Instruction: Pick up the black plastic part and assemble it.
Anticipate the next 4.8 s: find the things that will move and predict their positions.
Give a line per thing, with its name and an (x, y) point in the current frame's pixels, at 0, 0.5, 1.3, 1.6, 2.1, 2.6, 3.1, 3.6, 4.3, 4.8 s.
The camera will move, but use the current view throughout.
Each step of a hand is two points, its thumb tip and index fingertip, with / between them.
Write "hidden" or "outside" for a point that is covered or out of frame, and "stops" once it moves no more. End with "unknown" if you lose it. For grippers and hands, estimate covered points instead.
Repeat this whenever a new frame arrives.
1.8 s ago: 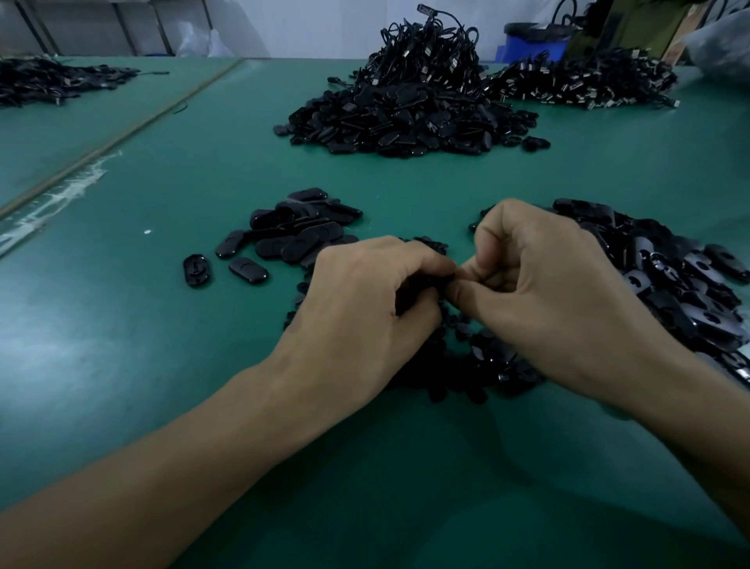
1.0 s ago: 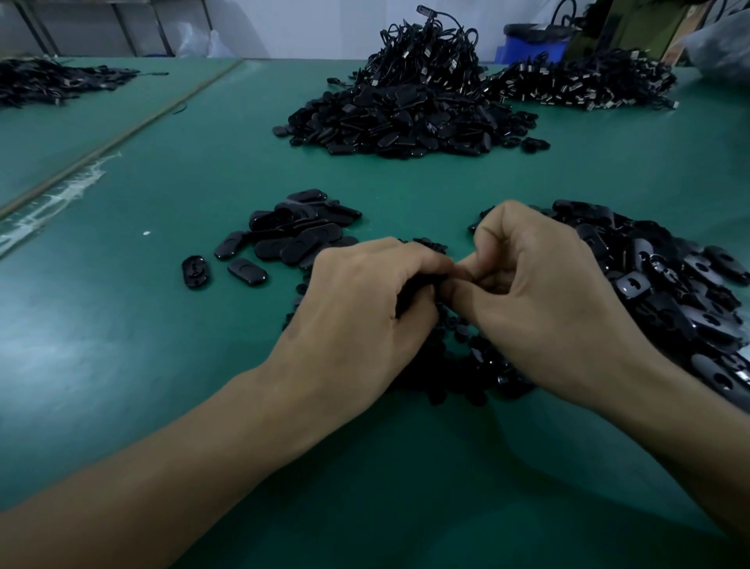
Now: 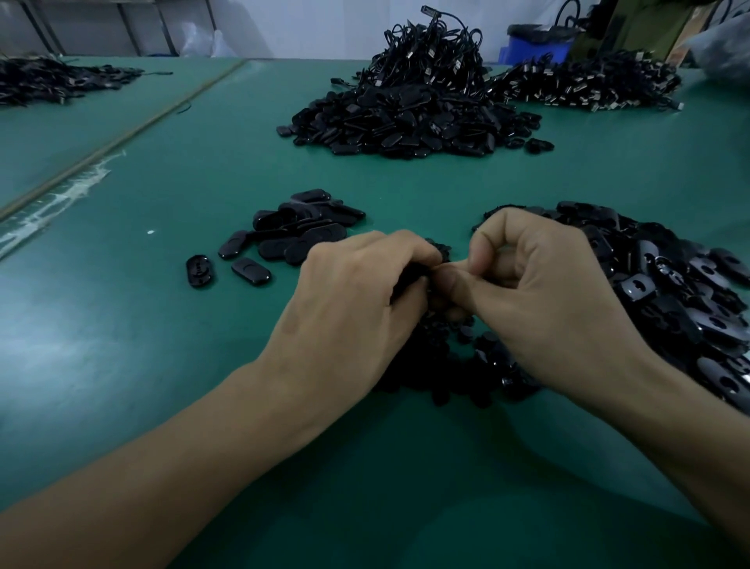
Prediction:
black oval plastic shell: (410, 277) (400, 265) (427, 272) (425, 275) (353, 223) (324, 234) (320, 235) hidden hidden hidden
black oval plastic shell: hidden hidden hidden hidden hidden hidden hidden (480, 267) (443, 267) (430, 261)
left hand: (415, 278)/(430, 257) (410, 269)/(421, 251) (429, 285)/(434, 264) (427, 288)/(429, 271) (347, 226)/(353, 203) (316, 224)/(305, 227) (307, 229)/(293, 219) (414, 250)/(408, 264) (431, 268)/(437, 257) (444, 274)/(444, 261)
right hand: (434, 268)/(459, 270) (438, 277)/(433, 265) (441, 283)/(442, 277) (439, 286)/(443, 282) (479, 273)/(473, 242) (534, 292)/(514, 277) (519, 258)/(520, 262) (477, 238)/(460, 230) (451, 235)/(444, 268) (459, 275)/(451, 258)

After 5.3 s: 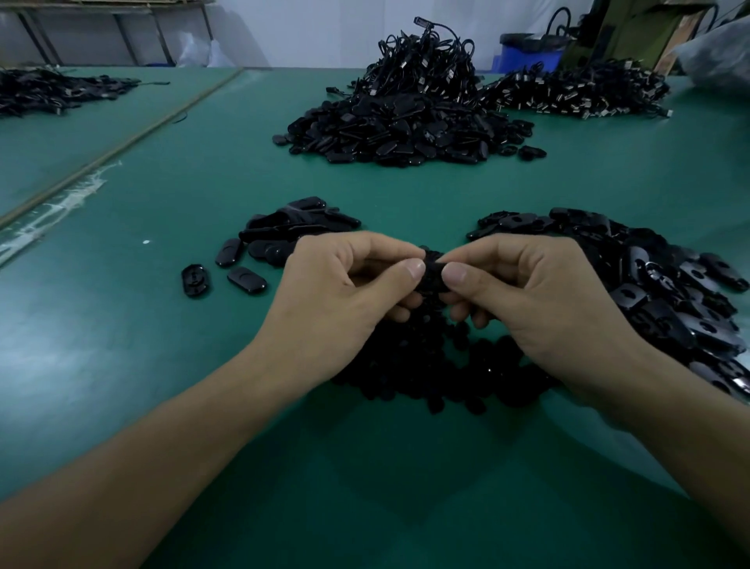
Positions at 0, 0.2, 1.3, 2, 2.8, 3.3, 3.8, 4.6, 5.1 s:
black oval plastic shell: (431, 276) (417, 269) (407, 268) (402, 267) (405, 265) (417, 274) (416, 276) (418, 281) (406, 279)
left hand: (415, 267)/(425, 262) (401, 266)/(406, 251) (395, 268)/(402, 255) (392, 269)/(399, 258) (396, 269)/(402, 258) (412, 281)/(419, 264) (422, 285)/(430, 266) (419, 294)/(440, 266) (416, 285)/(429, 262)
right hand: (442, 273)/(435, 270) (440, 294)/(437, 289) (423, 316)/(431, 316) (428, 300)/(448, 307) (434, 299)/(432, 293) (425, 283)/(432, 282) (431, 276)/(424, 276) (427, 280)/(454, 280) (428, 284)/(447, 289)

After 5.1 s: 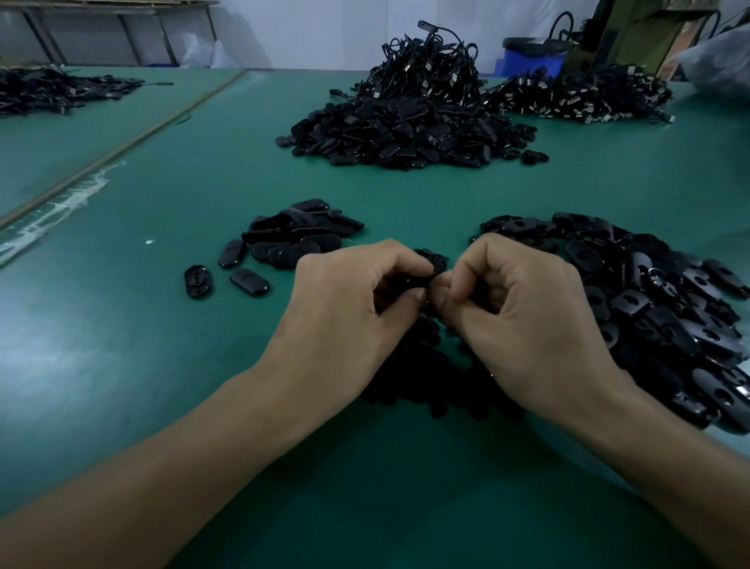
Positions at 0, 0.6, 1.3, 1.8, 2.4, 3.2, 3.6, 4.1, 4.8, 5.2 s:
black oval plastic shell: (410, 283) (417, 279) (414, 280) (414, 283) (318, 237) hidden hidden hidden hidden hidden
black oval plastic shell: hidden hidden hidden hidden hidden (465, 273) (434, 274) (423, 273) (402, 267) (402, 267)
left hand: (419, 289)/(433, 266) (419, 291)/(435, 267) (418, 294)/(420, 271) (419, 293)/(420, 276) (311, 231)/(311, 214) (346, 247)/(347, 250) (417, 278)/(425, 265) (416, 281)/(419, 261) (387, 264)/(393, 255) (389, 268)/(390, 260)
right hand: (432, 288)/(452, 293) (426, 290)/(418, 271) (425, 290)/(434, 286) (429, 288)/(432, 288) (514, 286)/(485, 263) (471, 273)/(462, 263) (441, 281)/(429, 262) (438, 283)/(438, 271) (454, 295)/(453, 288) (454, 301)/(452, 308)

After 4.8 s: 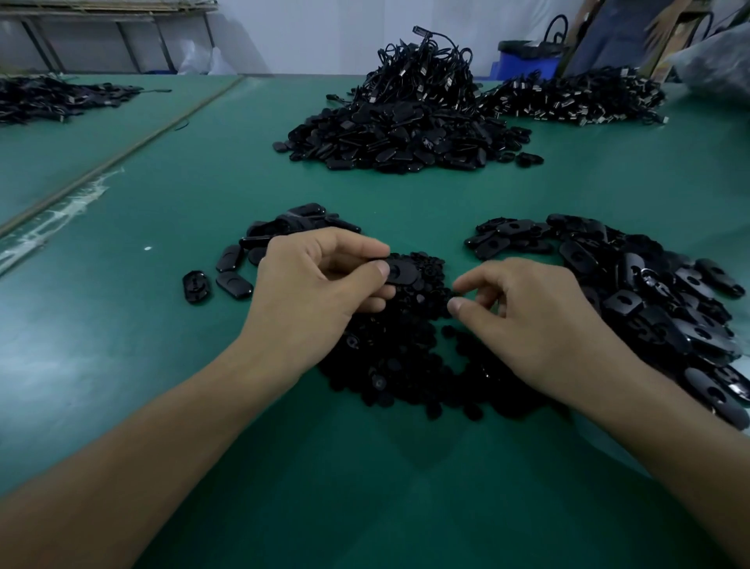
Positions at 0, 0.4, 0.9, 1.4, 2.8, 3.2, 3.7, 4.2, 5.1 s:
black oval plastic shell: (397, 271) (397, 271) (399, 273) (406, 273) (423, 276) (422, 276) (419, 278) (420, 282) (406, 293)
left hand: (382, 268)/(388, 260) (384, 272)/(385, 264) (383, 271)/(387, 266) (389, 276)/(393, 268) (421, 288)/(429, 271) (414, 288)/(421, 271) (412, 282)/(418, 269) (416, 290)/(426, 271) (411, 289)/(435, 265)
right hand: (449, 298)/(448, 291) (449, 304)/(448, 311) (454, 283)/(455, 300) (448, 284)/(428, 281) (432, 277)/(452, 279) (426, 287)/(439, 277) (433, 278)/(429, 274) (430, 283)/(422, 281) (427, 288)/(454, 283)

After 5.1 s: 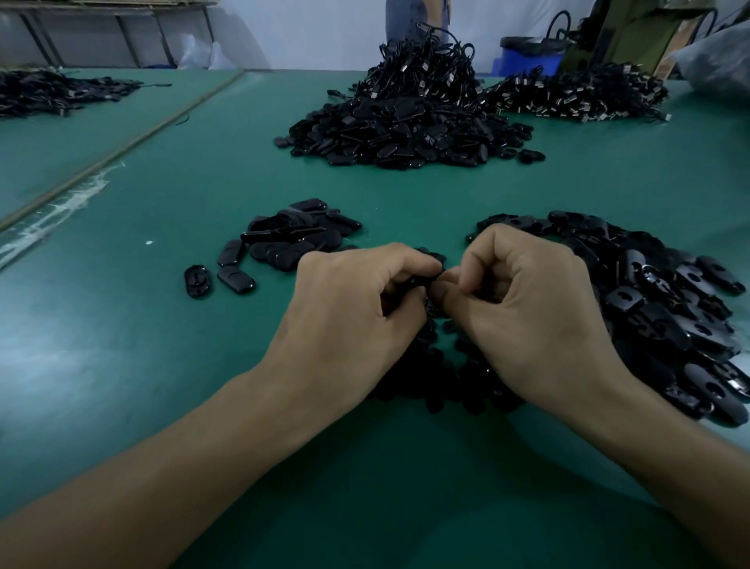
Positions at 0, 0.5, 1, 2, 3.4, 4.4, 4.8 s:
black oval plastic shell: (409, 287) (406, 284) (414, 279) (420, 280) (308, 239) hidden hidden
left hand: (414, 284)/(439, 259) (416, 282)/(436, 258) (418, 286)/(436, 263) (422, 294)/(428, 272) (309, 237)/(301, 237) (435, 280)/(445, 266) (410, 278)/(414, 263)
right hand: (430, 282)/(457, 277) (435, 289)/(449, 290) (428, 285)/(434, 268) (431, 288)/(437, 282) (515, 290)/(490, 272) (453, 290)/(441, 274) (452, 270)/(445, 256)

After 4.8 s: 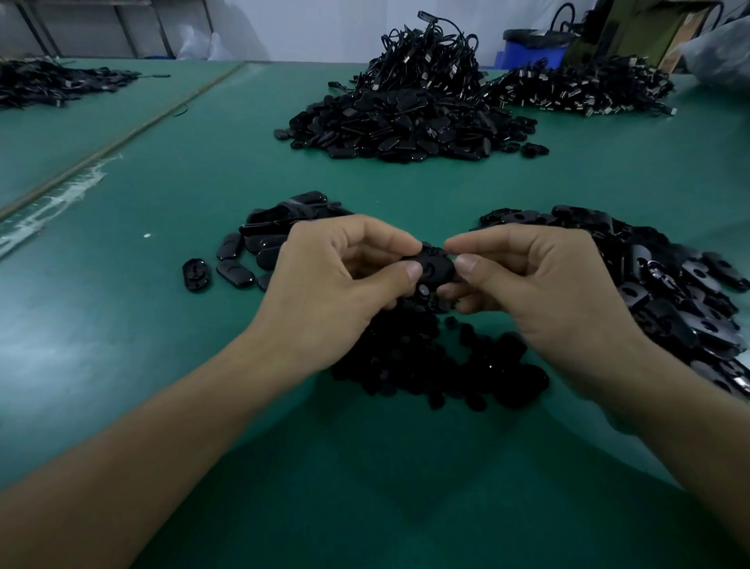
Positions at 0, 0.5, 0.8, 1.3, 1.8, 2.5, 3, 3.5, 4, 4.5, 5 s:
black oval plastic shell: (429, 267) (408, 254) (401, 257) (406, 259) (408, 255) (413, 262) (425, 263) (430, 263) (431, 260) stops
left hand: (412, 272)/(416, 257) (401, 260)/(404, 238) (403, 258)/(415, 236) (424, 280)/(404, 266) (426, 264)/(436, 244) (409, 260)/(413, 246) (415, 267)/(418, 254) (429, 274)/(426, 258) stops
right hand: (454, 265)/(447, 250) (453, 296)/(445, 290) (458, 295)/(447, 289) (460, 282)/(455, 275) (464, 285)/(444, 279) (459, 277)/(443, 273) (438, 268)/(440, 262) (441, 268)/(438, 263) (445, 261)/(441, 258) (441, 262)/(445, 260) (448, 256)/(450, 256)

